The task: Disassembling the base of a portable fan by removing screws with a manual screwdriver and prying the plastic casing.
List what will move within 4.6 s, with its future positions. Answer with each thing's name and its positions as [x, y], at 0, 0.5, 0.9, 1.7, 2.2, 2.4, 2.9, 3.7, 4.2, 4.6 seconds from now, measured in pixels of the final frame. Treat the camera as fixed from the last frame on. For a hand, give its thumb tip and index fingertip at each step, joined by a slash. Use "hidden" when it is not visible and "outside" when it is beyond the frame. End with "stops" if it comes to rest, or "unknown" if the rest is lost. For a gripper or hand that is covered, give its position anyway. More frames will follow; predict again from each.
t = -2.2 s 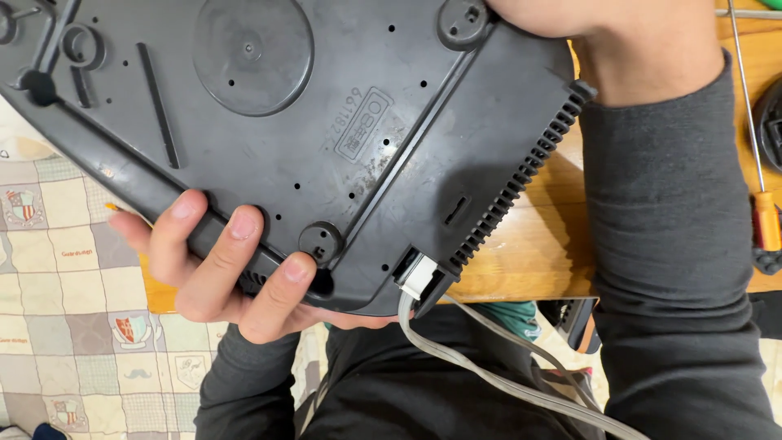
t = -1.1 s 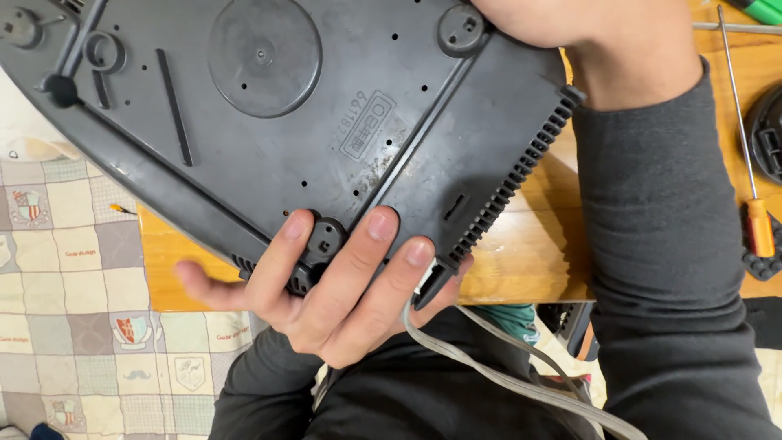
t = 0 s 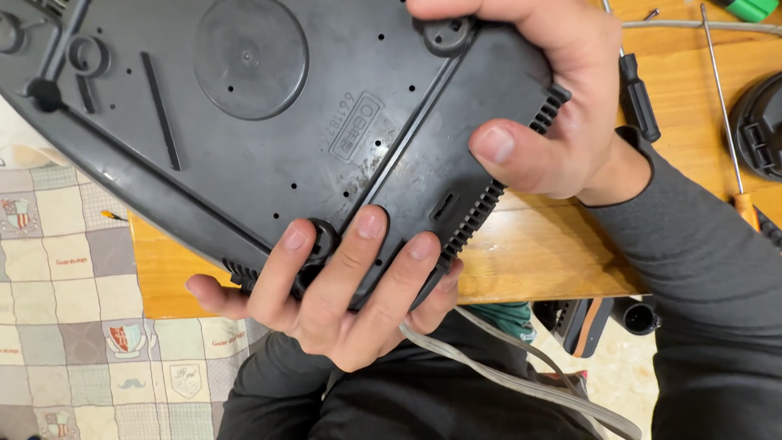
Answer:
dark gray plastic fan base with cord: [259, 77] [263, 73] [261, 76] [261, 77] [262, 75] [258, 66] [270, 62] [261, 70] stops
black-handled screwdriver: [629, 73] [629, 73] [629, 73] [629, 73] [629, 73] [629, 73] [629, 73] [629, 73] [660, 201] [594, 242]
left hand: [433, 291]/[432, 237] [443, 282]/[421, 234] [450, 275]/[409, 255] [431, 269]/[442, 255] [425, 280]/[431, 254] [415, 279]/[428, 255] [415, 288]/[420, 258] [419, 286]/[414, 259] [408, 278]/[422, 255] [400, 281]/[421, 256]
right hand: [490, 130]/[437, 13] [488, 123]/[427, 46] [495, 120]/[432, 42] [492, 121]/[434, 45] [488, 146]/[428, 40] [590, 74]/outside [693, 109]/[701, 95] [628, 109]/[664, 71] [697, 213]/[677, 176] [596, 250]/[600, 210]

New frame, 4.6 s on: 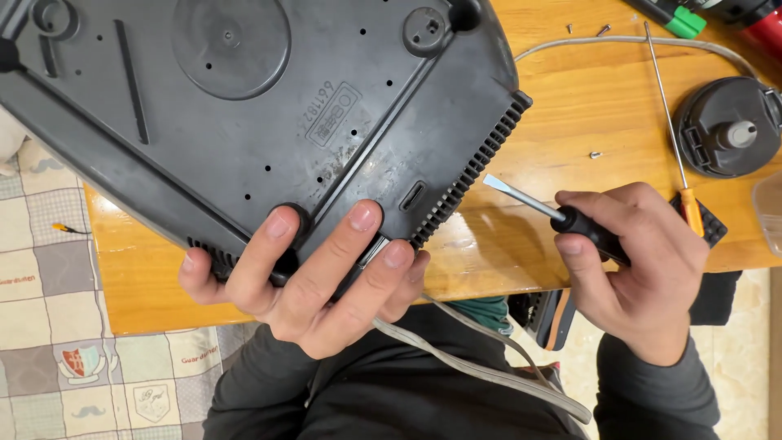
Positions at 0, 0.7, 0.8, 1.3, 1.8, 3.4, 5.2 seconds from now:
black-handled screwdriver: [567, 220] [584, 218] [582, 216] [519, 202] [552, 209] hidden hidden
left hand: [385, 270]/[404, 244] [395, 266]/[407, 246] [393, 266]/[406, 249] [397, 259]/[412, 241] [442, 221]/[441, 212] [438, 219]/[429, 221] [448, 219]/[470, 175]
right hand: [568, 235]/[569, 199] [583, 237]/[593, 190] [579, 233]/[588, 190] [523, 217]/[512, 188] [527, 219]/[535, 191] unknown

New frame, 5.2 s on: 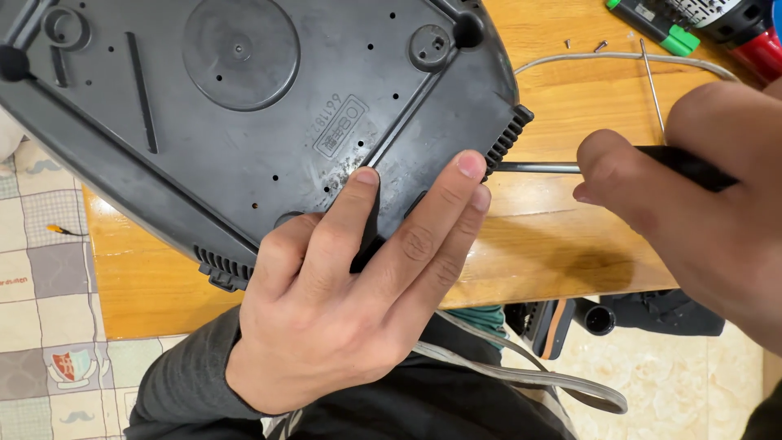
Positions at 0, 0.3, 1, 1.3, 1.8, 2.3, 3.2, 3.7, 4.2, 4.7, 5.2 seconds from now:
dark gray plastic fan base with cord: [247, 70] [241, 73] [238, 71] [232, 75] [233, 71] [229, 75] [294, 52] [321, 41] [322, 41] [241, 55] [227, 40]
black-handled screwdriver: hidden hidden [596, 114] [596, 118] [599, 62] [540, 43] [529, 31] [532, 21] [537, 16] [687, 37] [584, 415]
left hand: [449, 229]/[471, 185] [440, 223]/[469, 189] [447, 215]/[468, 187] [458, 206]/[465, 200] [446, 211]/[471, 194] [454, 213]/[476, 185] outside outside unknown

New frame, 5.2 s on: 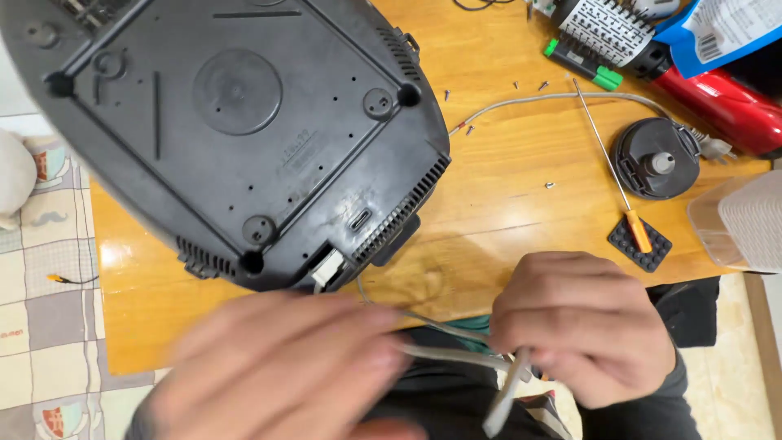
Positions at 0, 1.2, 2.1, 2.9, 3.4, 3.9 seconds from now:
black-handled screwdriver: [523, 361] [574, 21] [308, 23] [397, 145] [416, 140] [400, 131]
left hand: [365, 380]/[373, 347] outside [118, 28]/[143, 10] [178, 238]/[173, 131] [259, 191]/[201, 168] [233, 141]/[219, 137]
right hand: [540, 348]/[499, 338] [493, 74]/outside [373, 50]/[391, 64] [461, 159]/[498, 148] [487, 152]/[534, 159] [468, 141]/[518, 129]

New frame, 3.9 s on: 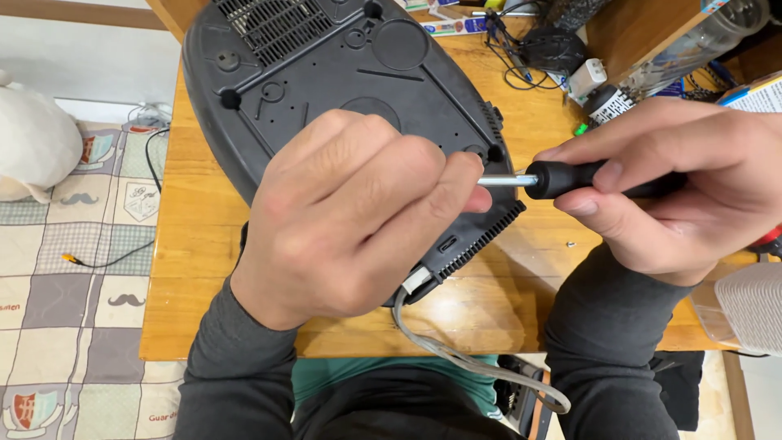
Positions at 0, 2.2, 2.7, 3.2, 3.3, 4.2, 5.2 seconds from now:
black-handled screwdriver: [542, 180] [509, 138] [554, 141] [685, 151] [645, 156] [625, 128] [568, 182]
small metal screw: hidden hidden hidden [528, 207] [491, 229] hidden hidden
right hand: [564, 193]/[605, 192] [523, 176]/[535, 164] unknown

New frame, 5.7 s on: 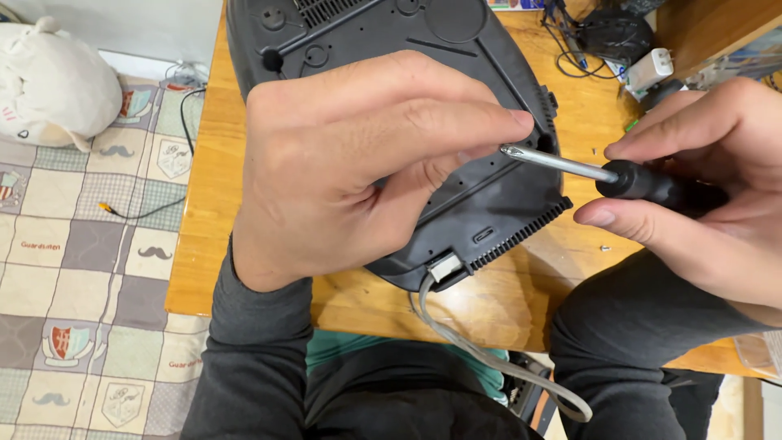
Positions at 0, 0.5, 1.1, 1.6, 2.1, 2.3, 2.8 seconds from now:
black-handled screwdriver: [621, 180] [618, 176] [636, 159] [648, 161] [648, 162] [650, 154] [620, 166]
left hand: [475, 127]/[520, 133] [455, 115]/[510, 129] [468, 99]/[515, 119] [482, 118]/[526, 133] [474, 123]/[523, 130] [480, 116]/[525, 119] [460, 148]/[485, 165]
right hand: [583, 219]/[635, 147] [577, 208]/[636, 139] [588, 169]/[658, 141] [597, 157]/[678, 157] [591, 163]/[681, 152] [598, 170]/[678, 136] [620, 197]/[671, 194]

